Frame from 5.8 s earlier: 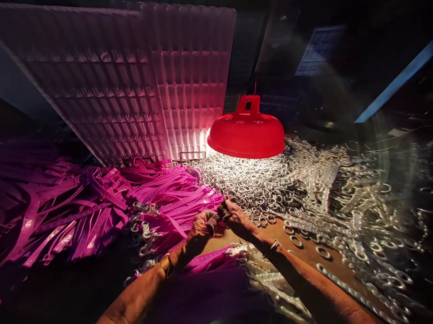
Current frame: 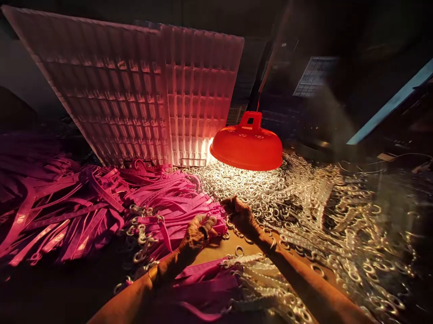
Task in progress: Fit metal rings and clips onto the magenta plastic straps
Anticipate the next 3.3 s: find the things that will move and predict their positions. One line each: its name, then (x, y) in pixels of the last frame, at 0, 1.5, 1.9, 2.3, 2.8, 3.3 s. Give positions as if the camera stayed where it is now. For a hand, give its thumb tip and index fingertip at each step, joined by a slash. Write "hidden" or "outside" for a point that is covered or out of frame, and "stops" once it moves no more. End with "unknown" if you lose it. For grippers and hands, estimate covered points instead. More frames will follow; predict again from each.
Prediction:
magenta strap with metal clip: hidden (169, 236) (173, 240) (173, 243) (168, 267) (167, 301)
small metal ring: hidden (226, 211) (223, 220) (220, 220) (229, 299) (230, 318)
right hand: (226, 204)/(222, 205) (226, 205)/(226, 206) (221, 216)/(219, 218) (219, 217)/(222, 225) (229, 311)/(222, 296) outside

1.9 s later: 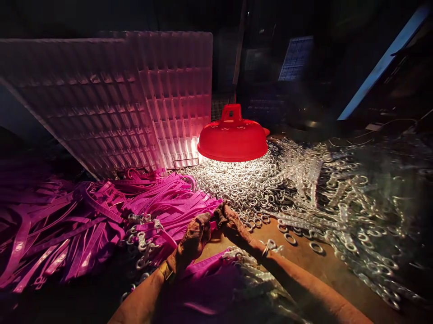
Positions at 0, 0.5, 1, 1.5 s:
magenta strap with metal clip: (171, 242) (171, 245) (168, 268) (169, 300)
small metal ring: (218, 214) (215, 215) (230, 289) (231, 306)
left hand: (197, 233)/(218, 230) (218, 223)/(217, 232) (228, 271)/(218, 293) (237, 305)/outside
right hand: (216, 211)/(214, 213) (213, 213)/(218, 220) (231, 300)/(223, 287) outside

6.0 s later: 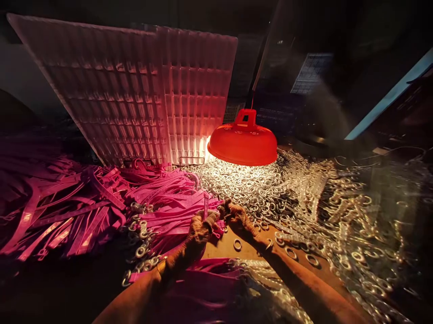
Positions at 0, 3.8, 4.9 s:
magenta strap with metal clip: hidden (204, 255) (174, 319)
left hand: (221, 214)/(218, 217) (227, 220)/(222, 233) (243, 288)/(226, 307)

